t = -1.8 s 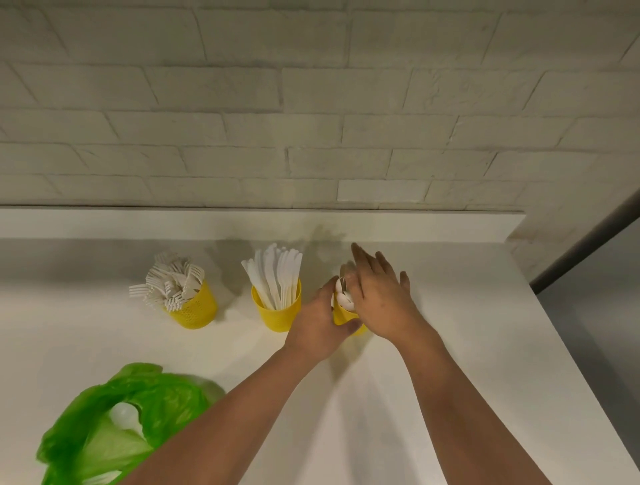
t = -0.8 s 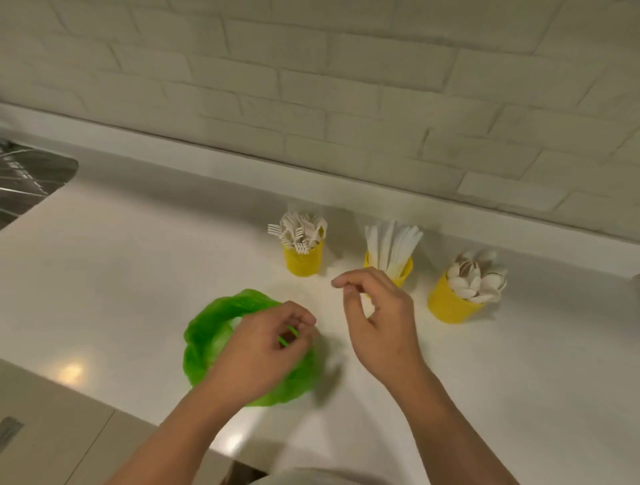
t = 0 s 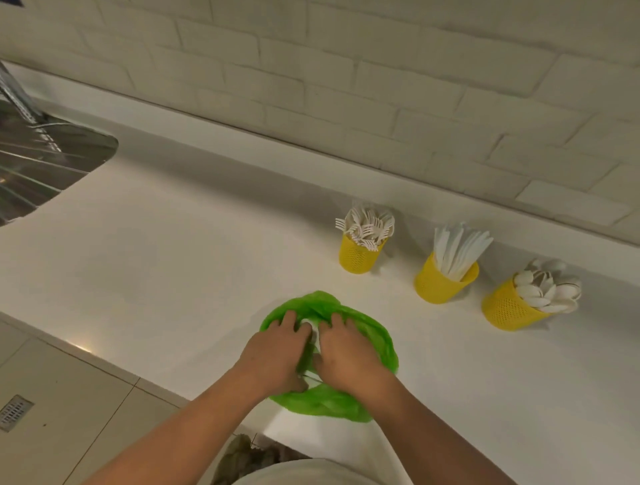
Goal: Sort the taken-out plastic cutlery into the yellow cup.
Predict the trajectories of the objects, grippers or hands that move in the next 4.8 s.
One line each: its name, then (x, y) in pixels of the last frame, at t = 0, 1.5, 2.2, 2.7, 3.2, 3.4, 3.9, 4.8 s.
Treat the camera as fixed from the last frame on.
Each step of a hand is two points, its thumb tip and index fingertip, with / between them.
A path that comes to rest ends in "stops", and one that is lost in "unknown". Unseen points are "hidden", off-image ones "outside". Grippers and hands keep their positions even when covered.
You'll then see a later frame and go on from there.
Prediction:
green plastic bag: (330, 355) (317, 336) (324, 338) stops
bunch of white plastic forks: (313, 350) (363, 324) (428, 300) (460, 307) (440, 285) (434, 286) (442, 277) (474, 268)
white plastic spoon: hidden hidden (407, 277) (446, 280) (449, 278) (450, 277) (452, 276) (632, 246)
left hand: (301, 385)/(303, 338) (294, 353)/(291, 339) (427, 278)/(425, 292) (455, 276)/(459, 288) (443, 273)/(453, 291) (433, 272)/(449, 283) (449, 278)/(459, 281) (480, 262)/(488, 269)
right hand: (314, 353)/(321, 328) (354, 321)/(350, 329) (417, 301)/(393, 295) (447, 296)/(434, 283) (457, 298)/(452, 272) (450, 295)/(440, 280) (451, 294)/(458, 277) outside

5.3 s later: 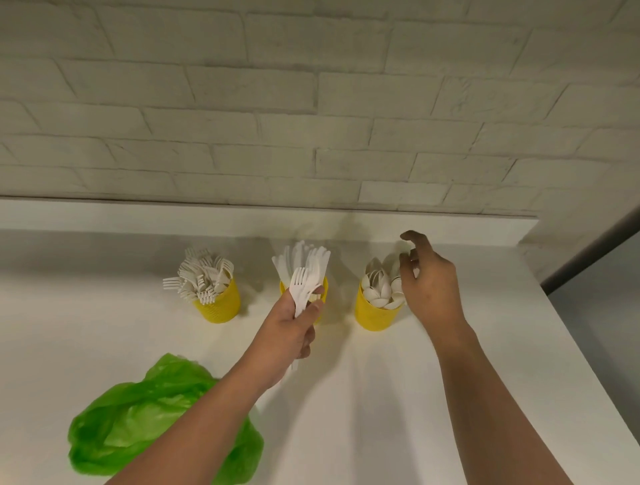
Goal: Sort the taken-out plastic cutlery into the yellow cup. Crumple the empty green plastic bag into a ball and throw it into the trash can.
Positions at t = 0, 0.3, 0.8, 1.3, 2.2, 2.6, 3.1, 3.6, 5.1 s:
green plastic bag: (160, 418) (160, 418) (160, 418) (160, 418) (160, 418) (160, 418) (160, 418) (160, 418) (156, 452)
bunch of white plastic forks: (299, 305) (291, 304) (274, 314) (245, 297) (215, 261) (218, 236) (225, 243) (210, 270) (204, 279)
left hand: (319, 301)/(324, 291) (305, 298)/(313, 291) (297, 335)/(307, 313) (254, 328)/(245, 335) (220, 298)/(198, 302) (195, 266)/(192, 233) (200, 293)/(200, 278) (197, 292)/(196, 274) (154, 402)/(157, 370)
right hand: (407, 255)/(404, 235) (400, 257)/(396, 260) (262, 305)/(267, 303) (234, 258)/(253, 240) (190, 267)/(199, 267) (207, 231)/(214, 246) (215, 237)/(224, 250) (198, 276)/(205, 246) (179, 401)/(188, 384)

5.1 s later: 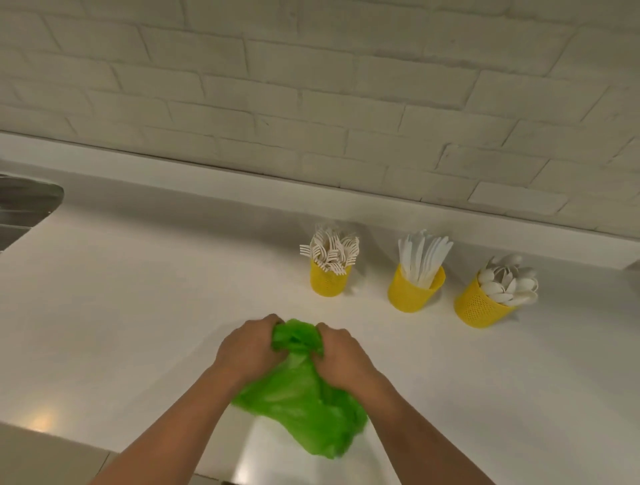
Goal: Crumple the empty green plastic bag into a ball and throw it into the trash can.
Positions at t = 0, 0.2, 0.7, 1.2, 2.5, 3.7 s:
green plastic bag: (302, 390) (310, 374) (387, 334) (443, 327) (362, 279) outside
left hand: (287, 350)/(284, 323) (296, 313)/(295, 289) (387, 355)/(369, 331) (418, 315)/(426, 306) (345, 299)/(359, 265) outside
right hand: (310, 353)/(314, 340) (322, 327)/(320, 293) (410, 315)/(388, 277) (460, 381)/(433, 346) (370, 286)/(351, 262) outside

